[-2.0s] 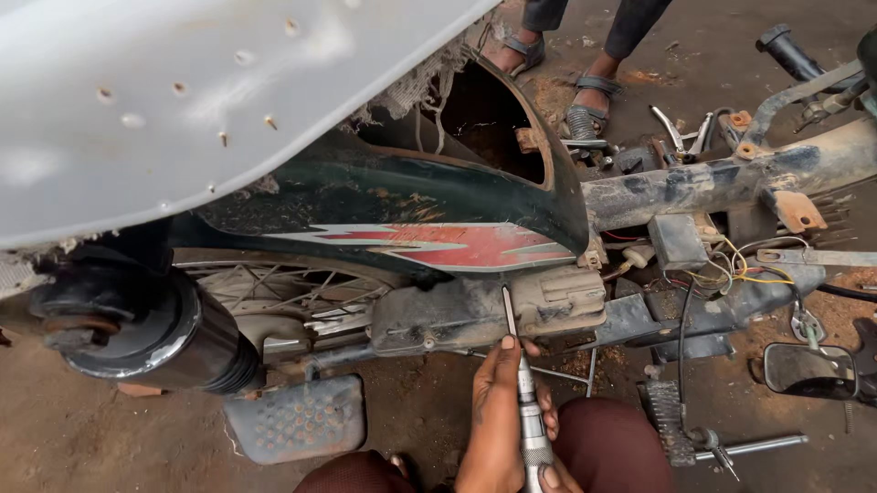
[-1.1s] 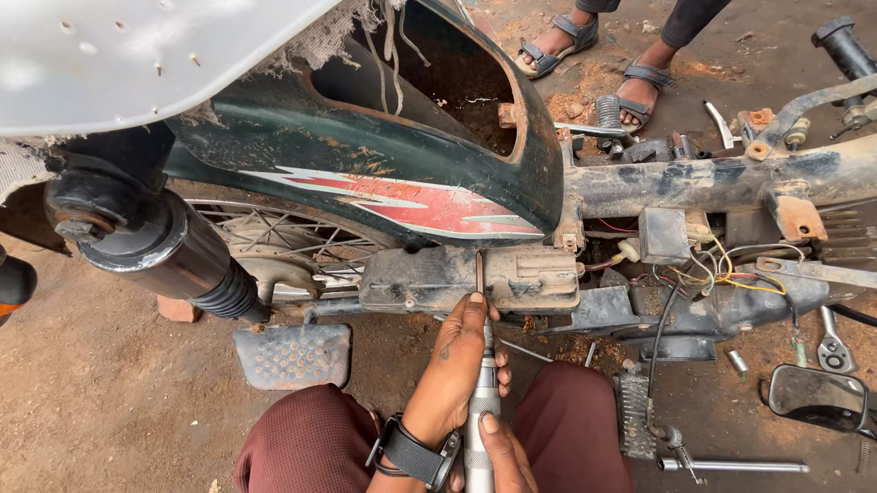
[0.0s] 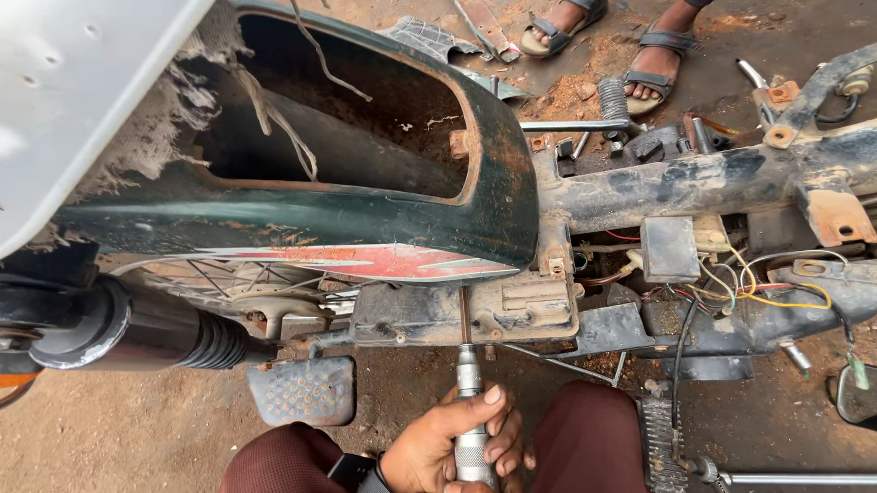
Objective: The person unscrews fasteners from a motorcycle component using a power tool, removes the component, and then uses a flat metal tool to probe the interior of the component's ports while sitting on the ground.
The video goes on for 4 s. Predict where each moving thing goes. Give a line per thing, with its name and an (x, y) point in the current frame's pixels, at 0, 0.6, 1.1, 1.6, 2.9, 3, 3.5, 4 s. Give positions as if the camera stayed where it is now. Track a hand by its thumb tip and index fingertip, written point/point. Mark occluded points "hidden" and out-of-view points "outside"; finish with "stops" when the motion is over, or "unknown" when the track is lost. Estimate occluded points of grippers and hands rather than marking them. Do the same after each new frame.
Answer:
silver impact screwdriver: (470, 408) (485, 349) (479, 349) (472, 350) (476, 425) (476, 408) (470, 419) (476, 442)
left hand: (502, 384)/(496, 415) (541, 306)/(515, 338) unknown
right hand: (444, 451)/(458, 399) (456, 386)/(471, 353) unknown

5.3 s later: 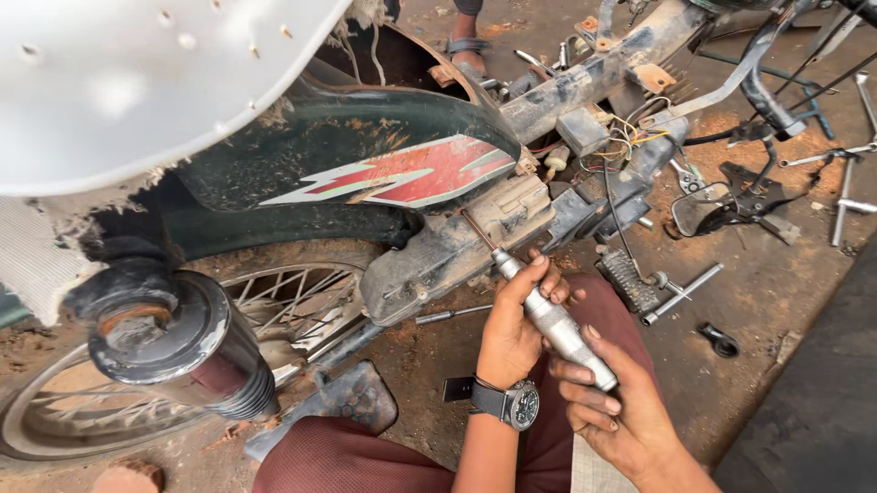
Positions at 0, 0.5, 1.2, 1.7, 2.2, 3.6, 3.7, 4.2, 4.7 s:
left hand: (538, 256)/(537, 263) (532, 269)/(523, 285) (560, 279)/(534, 300) (511, 281)/(531, 246) (522, 264)/(523, 258) (502, 278)/(506, 254) (502, 279)/(512, 256) (518, 257)/(522, 265) (527, 266)/(531, 258)
right hand: (567, 377)/(559, 351) (558, 343)/(570, 315) (583, 353)/(586, 307) (587, 364)/(561, 346) (583, 364)/(587, 334) (582, 369)/(558, 347) (572, 366)/(567, 338) (572, 368)/(581, 330) (578, 370)/(596, 329)

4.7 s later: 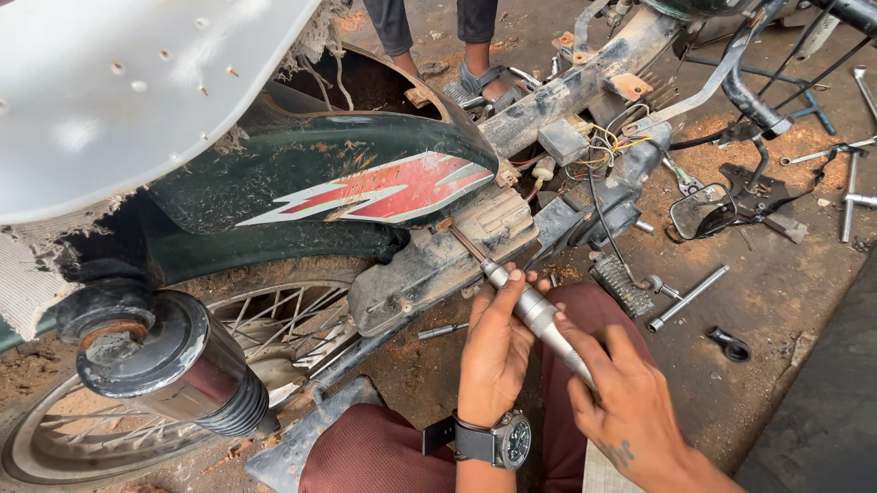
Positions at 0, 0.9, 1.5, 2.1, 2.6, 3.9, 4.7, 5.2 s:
silver impact screwdriver: (530, 308) (539, 304) (542, 305) (517, 314) (527, 314) (533, 306) (535, 310) (519, 331)
left hand: (512, 275)/(517, 268) (527, 279)/(528, 273) (503, 266)/(528, 255) (498, 270)/(503, 275) (475, 268)/(510, 269) (513, 266)/(505, 271) (515, 275)/(516, 278) (510, 277)/(510, 299)
right hand: (565, 374)/(582, 335) (581, 365)/(576, 324) (614, 331)/(570, 345) (547, 378)/(550, 314) (559, 363)/(564, 341) (560, 377)/(551, 339) (568, 371)/(576, 328) (560, 380)/(553, 366)

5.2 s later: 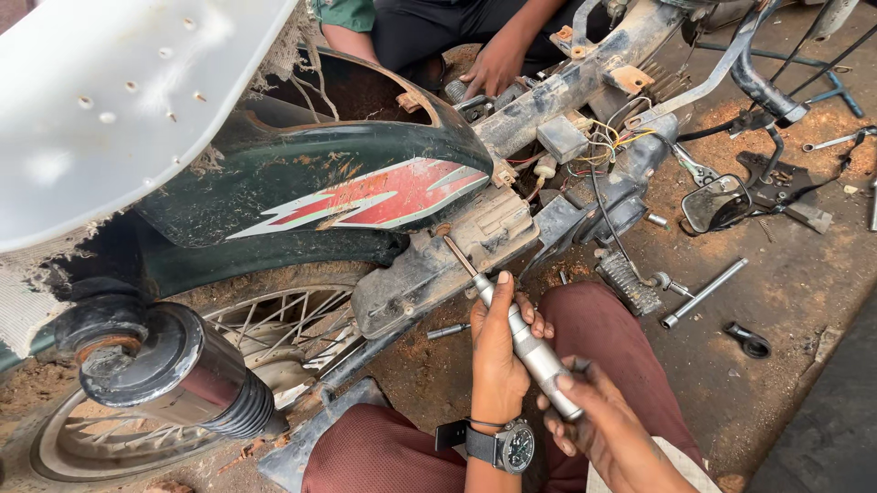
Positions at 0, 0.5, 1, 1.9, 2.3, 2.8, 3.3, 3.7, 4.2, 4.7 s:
silver impact screwdriver: (517, 331) (508, 330) (381, 447) outside outside outside outside outside (527, 418) (623, 397)
dusty grey plastic air filter box: (445, 260) (445, 260) (445, 260) (445, 260) (498, 351) (534, 321) (534, 321) (534, 321) (534, 321) (544, 334)
small rusty screw with washer: (443, 231) (443, 231) (443, 231) (443, 231) (443, 231) (443, 231) (498, 406) (581, 356) (674, 398) (674, 398)
left hand: (506, 275)/(508, 298) (520, 290)/(520, 310) (391, 424)/(403, 442) (349, 433)/(334, 434) outside outside outside outside/(385, 487) (529, 396)/(523, 399) (551, 359)/(520, 323)
right hand: (560, 382)/(554, 366) (554, 370)/(518, 393) (631, 319)/(611, 317) (628, 386)/(637, 350) (524, 468)/(487, 408) (557, 364)/(557, 359) (503, 468)/(488, 464) (584, 379)/(575, 361) (534, 459)/(526, 420) (615, 438)/(612, 424)

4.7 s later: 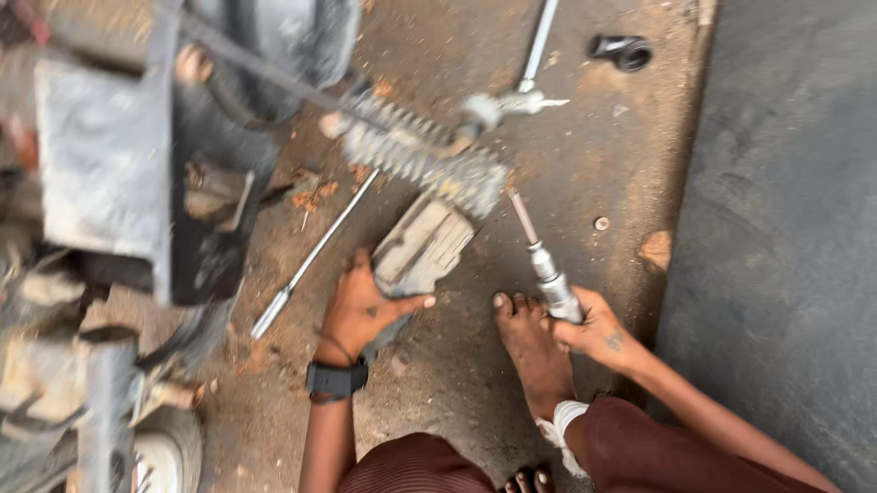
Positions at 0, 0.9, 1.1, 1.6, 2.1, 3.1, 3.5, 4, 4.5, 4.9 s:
silver impact screwdriver: (545, 268) (564, 302) (559, 298) (545, 282) (524, 273) (498, 270) (509, 275) (470, 243) (503, 268) (496, 252)
dusty grey plastic air filter box: (408, 268) (474, 265) (469, 264) (440, 231) (431, 248) (415, 238) stops
left hand: (432, 304)/(375, 260) (494, 267)/(449, 228) (490, 262)/(438, 232) (462, 257)/(406, 203) (460, 250)/(401, 196) (451, 245)/(392, 204) (449, 243)/(391, 200) (445, 251)/(384, 207) (443, 245)/(382, 207) (443, 245)/(382, 208)
right hand: (554, 329)/(545, 310) (586, 345)/(587, 321) (584, 341)/(584, 312) (566, 317)/(566, 297) (546, 310)/(544, 290) (523, 303)/(520, 289) (537, 272)/(524, 303) (491, 271)/(492, 278) (523, 284)/(520, 296) (521, 282)/(529, 256)

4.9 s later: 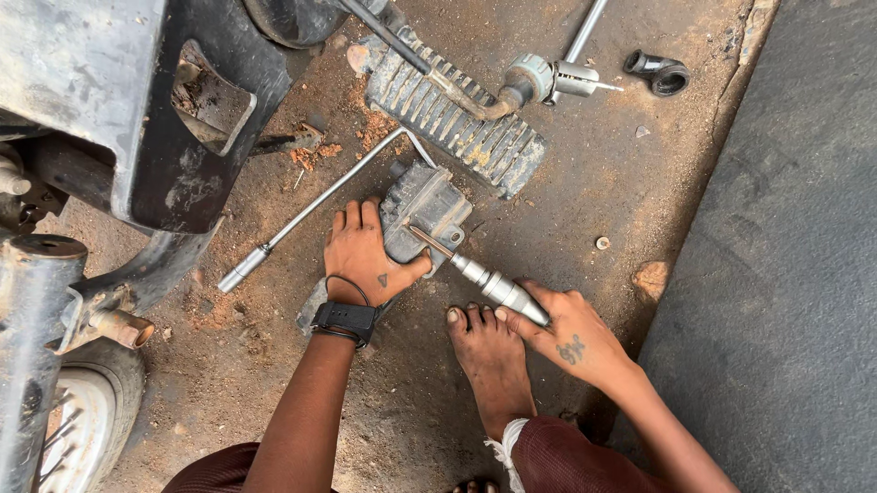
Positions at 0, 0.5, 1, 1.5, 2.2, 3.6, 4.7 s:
silver impact screwdriver: (484, 278) (489, 291) (493, 292) (480, 300) (483, 273) (517, 266) (500, 286)
dusty grey plastic air filter box: (395, 242) (397, 241) (395, 241) (392, 240) (392, 238) (411, 250) (376, 264)
left hand: (429, 259)/(372, 206) (432, 256)/(373, 206) (427, 256)/(371, 204) (426, 260)/(372, 211) (424, 253)/(369, 210) (454, 217)/(395, 177) (437, 252)/(401, 173)
right hand: (504, 316)/(517, 289) (512, 304)/(501, 312) (542, 326)/(514, 299) (510, 329)/(494, 331) (522, 318)/(530, 286) (518, 307)/(518, 299) (521, 296)/(500, 300)

